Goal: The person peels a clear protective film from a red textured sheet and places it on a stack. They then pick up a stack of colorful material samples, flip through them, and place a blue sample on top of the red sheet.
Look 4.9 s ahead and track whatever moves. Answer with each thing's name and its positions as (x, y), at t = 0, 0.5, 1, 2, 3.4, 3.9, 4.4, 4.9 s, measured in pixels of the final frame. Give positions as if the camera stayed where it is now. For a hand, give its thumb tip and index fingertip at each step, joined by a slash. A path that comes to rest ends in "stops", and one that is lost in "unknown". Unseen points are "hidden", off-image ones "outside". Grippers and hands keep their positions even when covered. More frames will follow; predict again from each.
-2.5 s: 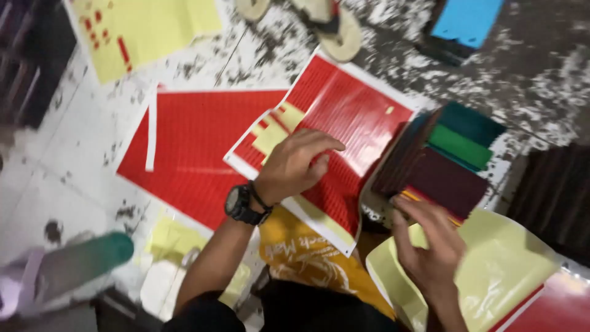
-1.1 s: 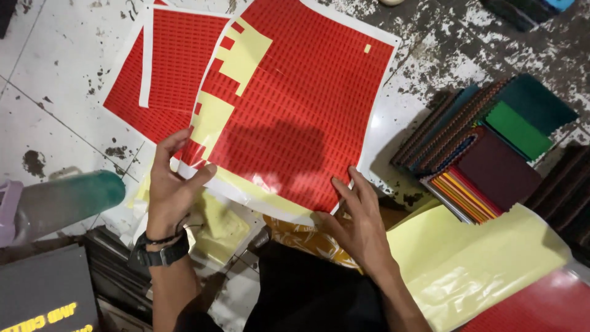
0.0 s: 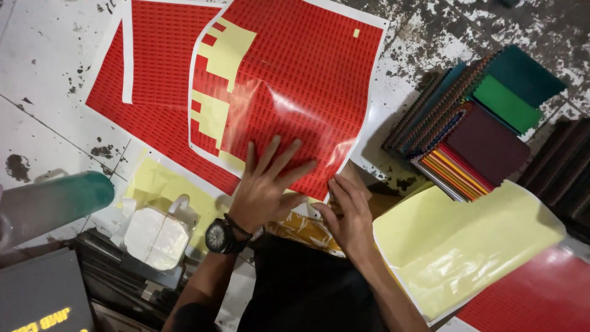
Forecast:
partly used red sticker sheet: (288, 100) (290, 99) (304, 102) (300, 100) (303, 99) (305, 94) stops
left hand: (311, 195)/(317, 162) (318, 198)/(324, 167) (331, 197)/(339, 171) (330, 193)/(339, 175) (324, 198)/(328, 181) (333, 206)/(317, 168) (319, 197)/(309, 169) (309, 191)/(312, 166)
right hand: (312, 205)/(329, 181) (312, 204)/(329, 184) (331, 208)/(348, 191) (331, 197)/(343, 184) (329, 198)/(335, 191) (337, 205)/(337, 200) (328, 204)/(343, 185) (326, 195)/(342, 179)

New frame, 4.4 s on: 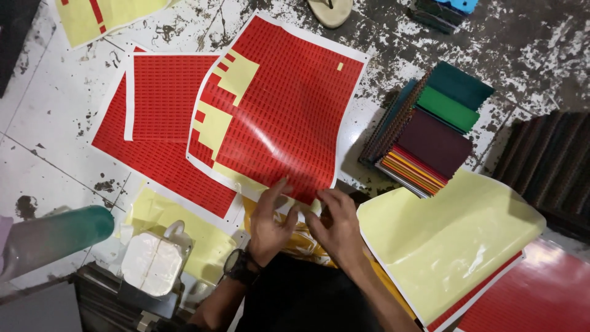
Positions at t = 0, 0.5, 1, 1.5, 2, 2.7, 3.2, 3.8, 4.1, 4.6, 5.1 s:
partly used red sticker sheet: (277, 114) (275, 114) (280, 110) (279, 109) (282, 109) (282, 109) (283, 107) (285, 106) (283, 105) (284, 104) (286, 112)
left hand: (298, 204)/(286, 178) (289, 201)/(289, 176) (297, 195)/(299, 174) (305, 206)/(284, 170) (294, 192)/(291, 171) (289, 193)/(281, 171) (288, 188)/(290, 170) (280, 189)/(259, 168) (285, 186)/(278, 163) (286, 187)/(277, 162) (278, 162)/(281, 145)
right hand: (308, 212)/(320, 192) (306, 203)/(318, 187) (308, 200)/(315, 194) (307, 219)/(308, 203) (309, 200)/(312, 192) (307, 201)/(313, 184) (306, 194)/(311, 187) (300, 205)/(309, 190) (305, 191)/(313, 180) (306, 193)/(307, 190) (293, 215)/(302, 196)

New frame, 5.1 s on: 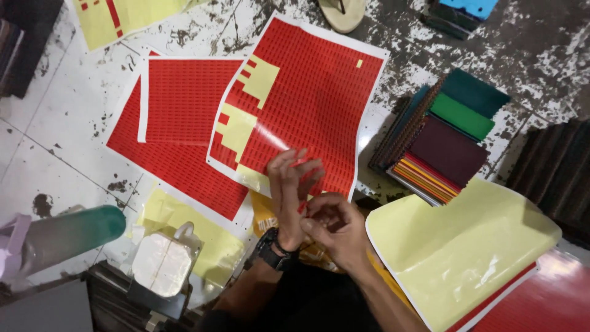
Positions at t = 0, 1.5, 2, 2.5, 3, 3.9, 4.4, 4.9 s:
left hand: (289, 168)/(293, 151) (429, 80)/(443, 79) (438, 82)/(450, 82) (430, 73)/(459, 62) (440, 72)/(469, 60) (429, 76)/(451, 78) (435, 83)/(453, 80) (427, 68)/(454, 57)
right hand: (303, 221)/(312, 202) (461, 86)/(460, 80) (454, 94)/(454, 90) (476, 83)/(476, 93) (468, 102)/(466, 92) (459, 87)/(452, 91) (462, 90)/(469, 85) (461, 86)/(471, 89)

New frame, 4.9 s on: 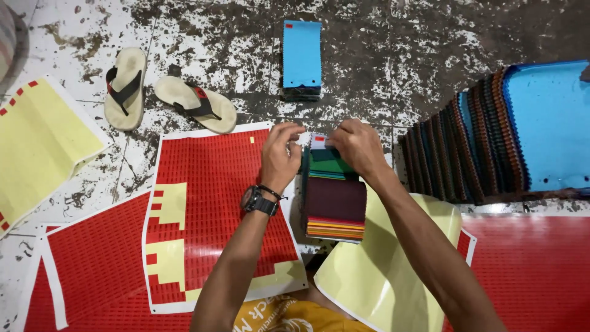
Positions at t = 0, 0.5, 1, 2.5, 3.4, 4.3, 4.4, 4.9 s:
small red sticker: hidden (309, 144) (314, 149) (323, 141) hidden hidden hidden hidden
left hand: (292, 144)/(305, 130) (294, 140)/(307, 123) (303, 141)/(315, 123) (305, 151)/(314, 146) (302, 142)/(312, 122) (302, 149)/(316, 145) (303, 150)/(316, 145) (297, 145)/(308, 135)
right hand: (327, 141)/(335, 141) (326, 164)/(321, 154) (326, 153)/(322, 152) (328, 149)/(331, 141) (326, 152)/(323, 153) (327, 146)/(325, 146) (326, 151)/(323, 148) (331, 139)/(337, 146)

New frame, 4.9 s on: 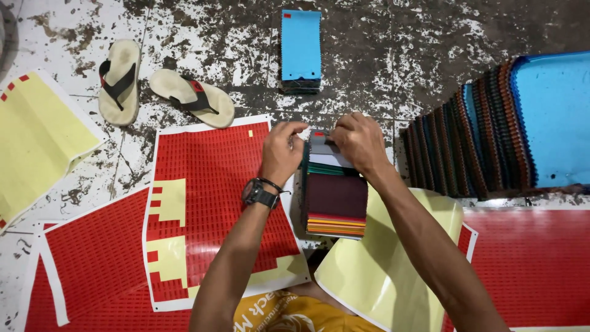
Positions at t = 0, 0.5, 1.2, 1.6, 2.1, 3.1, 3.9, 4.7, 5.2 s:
left hand: (295, 139)/(307, 128) (327, 122)/(324, 117) (298, 140)/(307, 136) (305, 143)/(313, 141) (298, 140)/(309, 132) (294, 113)/(298, 107) (304, 145)/(315, 141) (303, 142)/(318, 129) (305, 141)/(314, 142)
right hand: (330, 132)/(337, 139) (323, 150)/(317, 145) (323, 140)/(320, 139) (324, 146)/(322, 144) (329, 137)/(335, 139) (327, 151)/(322, 150) (326, 143)/(324, 143) (337, 143)/(337, 142) (341, 174)/(319, 134)

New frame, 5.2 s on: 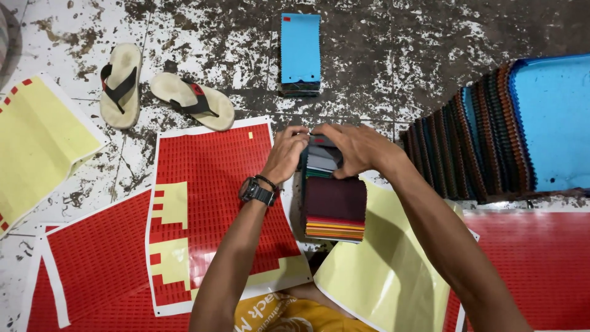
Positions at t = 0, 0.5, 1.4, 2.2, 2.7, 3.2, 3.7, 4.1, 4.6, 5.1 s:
partly used red sticker sheet: (222, 214) (222, 214) (222, 214) (214, 210) stops
left hand: (303, 143)/(312, 144) (306, 145)/(319, 142) (316, 164)/(322, 164) (242, 276)/(224, 246) (256, 278)/(252, 272) (251, 280)/(252, 274) (248, 276)/(244, 272) (251, 284)/(241, 266) (251, 286)/(240, 262) (242, 282)/(217, 262)
right hand: (339, 176)/(317, 136) (339, 164)/(328, 149) (347, 168)/(335, 170) (269, 269)/(267, 244) (260, 277)/(263, 269) (257, 282)/(264, 272) (274, 275)/(265, 255) (253, 279)/(257, 274) (256, 283)/(257, 280) (251, 281)/(253, 263)

